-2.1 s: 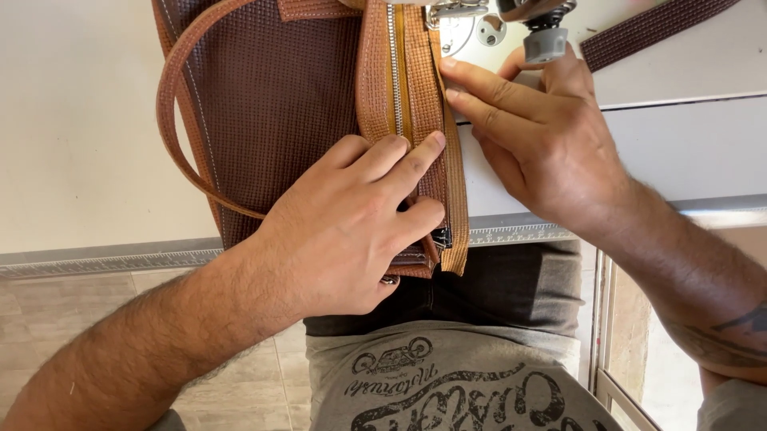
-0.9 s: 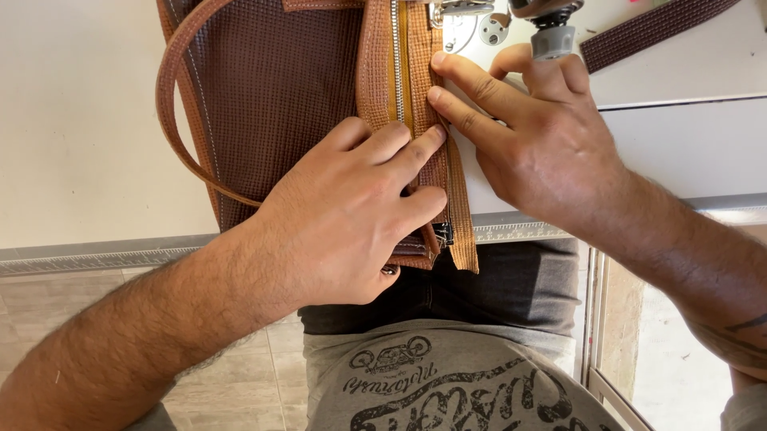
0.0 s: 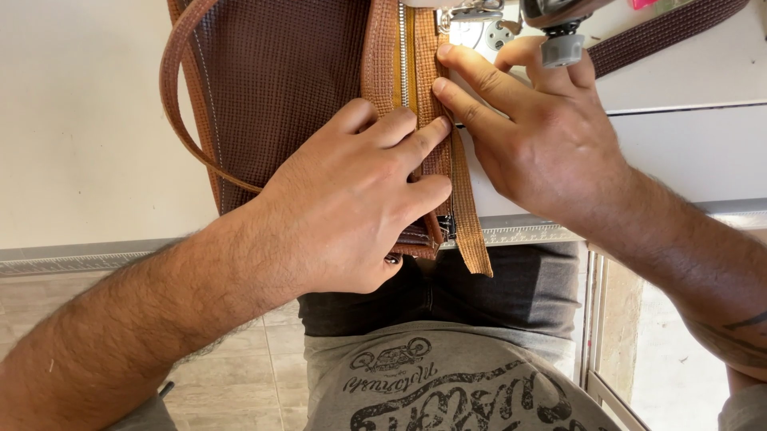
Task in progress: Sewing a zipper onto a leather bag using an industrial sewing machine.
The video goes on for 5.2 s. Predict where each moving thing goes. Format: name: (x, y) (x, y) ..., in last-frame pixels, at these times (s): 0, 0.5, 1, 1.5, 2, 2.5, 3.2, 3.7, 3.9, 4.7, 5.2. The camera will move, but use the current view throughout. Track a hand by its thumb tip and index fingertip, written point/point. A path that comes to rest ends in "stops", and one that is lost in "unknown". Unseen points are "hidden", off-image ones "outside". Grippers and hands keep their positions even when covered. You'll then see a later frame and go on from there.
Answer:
brown leather bag with zipper: (312, 98) (308, 95) (313, 94) (312, 89) (313, 90) (314, 88) (313, 88) (314, 88) (313, 87) (305, 82) (303, 80)
left hand: (408, 263)/(419, 194) (413, 256)/(417, 189) (422, 248)/(421, 184) (404, 240)/(428, 175) (408, 226)/(426, 180) (411, 235)/(423, 182) (405, 243)/(424, 179) (404, 244)/(426, 178) (405, 240)/(421, 180) (401, 234)/(415, 171) (399, 222)/(417, 163)
right hand: (467, 102)/(443, 83) (468, 103)/(442, 78) (476, 113)/(456, 84) (474, 124)/(477, 120) (453, 143)/(464, 126) (457, 149)/(448, 122) (459, 137)/(452, 107) (452, 141)/(447, 100) (458, 144)/(450, 100) (457, 136)/(447, 96) (487, 130)/(447, 88)

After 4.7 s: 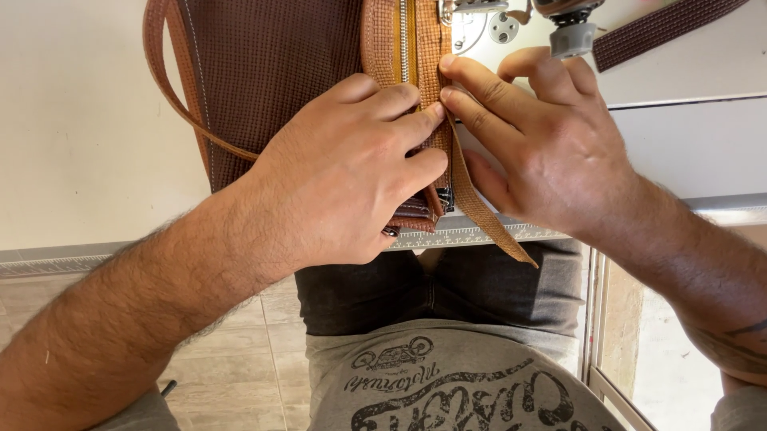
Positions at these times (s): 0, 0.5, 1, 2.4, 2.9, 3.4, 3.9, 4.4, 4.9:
brown leather bag with zipper: (304, 78) (302, 75) (299, 73) (316, 87) (333, 79) (326, 82) stops
tan leather binding strip: (455, 150) (458, 151) (459, 152) (474, 157) (475, 165) (468, 158) (467, 156) (461, 161) (462, 160)
left hand: (402, 232)/(416, 168) (400, 220)/(418, 160) (396, 217)/(413, 159) (438, 178)/(419, 169) (423, 176)/(437, 161) (429, 172)/(433, 165) (430, 170)/(429, 162) (436, 177)/(428, 163) (440, 177)/(430, 160)
right hand: (459, 132)/(449, 91) (489, 126)/(449, 83) (494, 118)/(452, 76) (491, 126)/(484, 127) (476, 191)/(487, 197) (497, 164)/(501, 159) (482, 126)/(462, 110) (472, 117)/(452, 103) (471, 117)/(458, 100)

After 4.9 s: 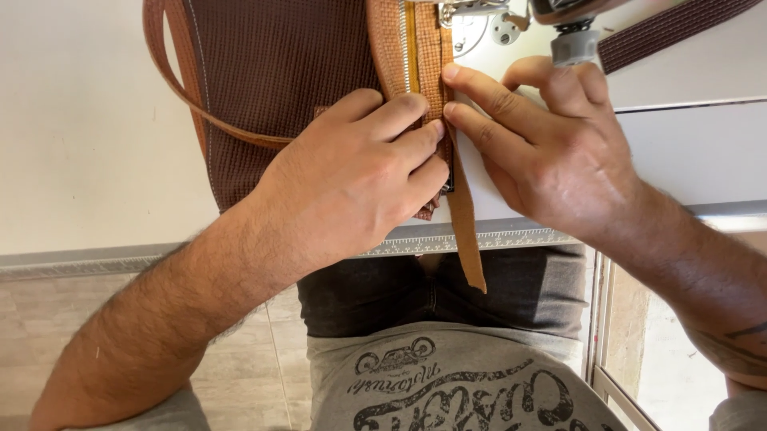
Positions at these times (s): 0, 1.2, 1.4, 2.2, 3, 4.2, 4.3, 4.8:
brown leather bag with zipper: (309, 75) (309, 73) (309, 71) (306, 65) (302, 61) (305, 51) stops
left hand: (434, 176)/(424, 158) (432, 179)/(422, 162) (429, 173)/(420, 160) (431, 163)/(419, 153) (417, 150)/(414, 150) (404, 141)/(423, 129) (410, 135)/(418, 136) (421, 131)/(419, 139)
right hand: (464, 114)/(451, 96) (464, 125)/(446, 98) (475, 124)/(445, 96) (470, 123)/(447, 88) (468, 114)/(443, 84) (472, 166)/(472, 166) (454, 172)/(461, 177) (492, 152)/(493, 147)

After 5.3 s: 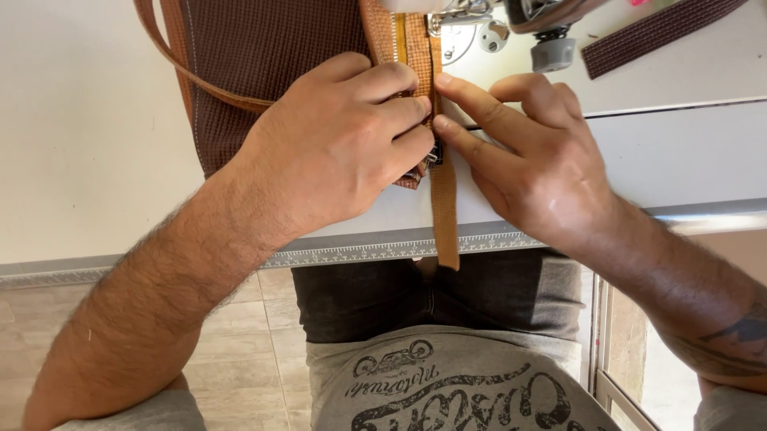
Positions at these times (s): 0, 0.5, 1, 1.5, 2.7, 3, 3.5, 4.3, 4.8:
brown leather bag with zipper: (297, 55) (295, 56) (291, 52) (290, 45) (281, 32) (278, 30) (279, 25) (291, 42) (290, 38)
tan leather binding strip: (441, 150) (438, 153) (437, 152) (437, 147) (437, 138) (436, 138) (438, 136) (449, 134) (449, 133)
left hand: (413, 133)/(403, 142) (416, 141)/(405, 142) (411, 132)/(402, 139) (413, 124)/(403, 131) (411, 117)/(395, 117) (405, 105)/(390, 116) (401, 99)/(395, 106) (432, 98)/(413, 124) (429, 96)/(408, 123)
right hand: (465, 121)/(439, 114) (462, 121)/(431, 105) (454, 123)/(430, 102) (454, 121)/(430, 92) (457, 109)/(425, 81) (456, 111)/(425, 73) (455, 110)/(423, 68) (472, 165)/(458, 171) (485, 143)/(463, 144)

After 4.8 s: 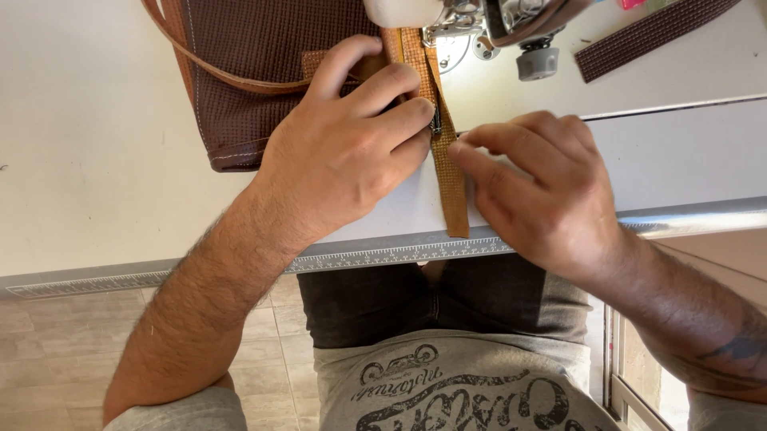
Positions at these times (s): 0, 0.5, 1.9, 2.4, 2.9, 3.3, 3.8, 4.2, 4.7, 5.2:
brown leather bag with zipper: (289, 56) (288, 55) (285, 56) (281, 56) (281, 48) (279, 46) (276, 42) (274, 42) (270, 43) (264, 40)
tan leather binding strip: (445, 140) (441, 139) (433, 140) (430, 141) (431, 136) (430, 132) (428, 132) (427, 131) (425, 128) (425, 124)
left hand: (423, 106)/(404, 132) (418, 104)/(399, 129) (423, 113)/(412, 128) (422, 110)/(411, 126) (424, 100)/(409, 117) (426, 97)/(403, 115) (414, 93)/(406, 111) (418, 96)/(411, 104) (405, 84)/(403, 97) (414, 80)/(396, 95)
right hand: (480, 149)/(458, 151) (463, 143)/(439, 132) (461, 160)/(436, 140) (456, 158)/(431, 135) (455, 154)/(430, 129) (456, 147)/(431, 121) (452, 147)/(431, 119) (455, 139)/(431, 113) (457, 135)/(427, 108) (456, 129)/(429, 102)

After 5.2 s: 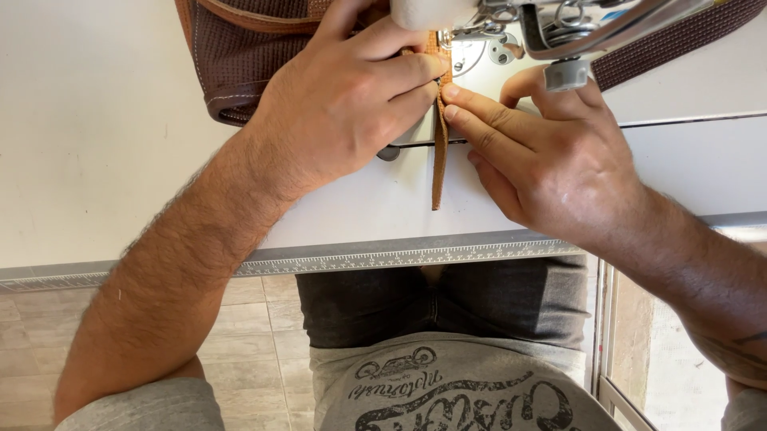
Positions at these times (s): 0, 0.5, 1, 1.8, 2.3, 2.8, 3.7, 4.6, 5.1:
brown leather bag with zipper: (279, 32) (281, 34) (284, 34) (281, 40) (268, 50) (251, 64) (243, 80) (247, 61) (243, 69)
left hand: (432, 80)/(412, 94) (425, 78)/(398, 95) (426, 63)/(408, 84) (434, 67)/(394, 99) (420, 56)/(398, 92) (397, 49)/(382, 94) (380, 50)/(373, 90) (388, 45)/(372, 90) (390, 44)/(381, 77)
right hand: (473, 131)/(446, 103) (471, 131)/(446, 101) (471, 123)/(450, 94) (470, 125)/(447, 95) (469, 118)/(444, 87) (466, 116)/(442, 83) (453, 109)/(448, 104) (455, 119)/(436, 104) (451, 114)/(433, 101)

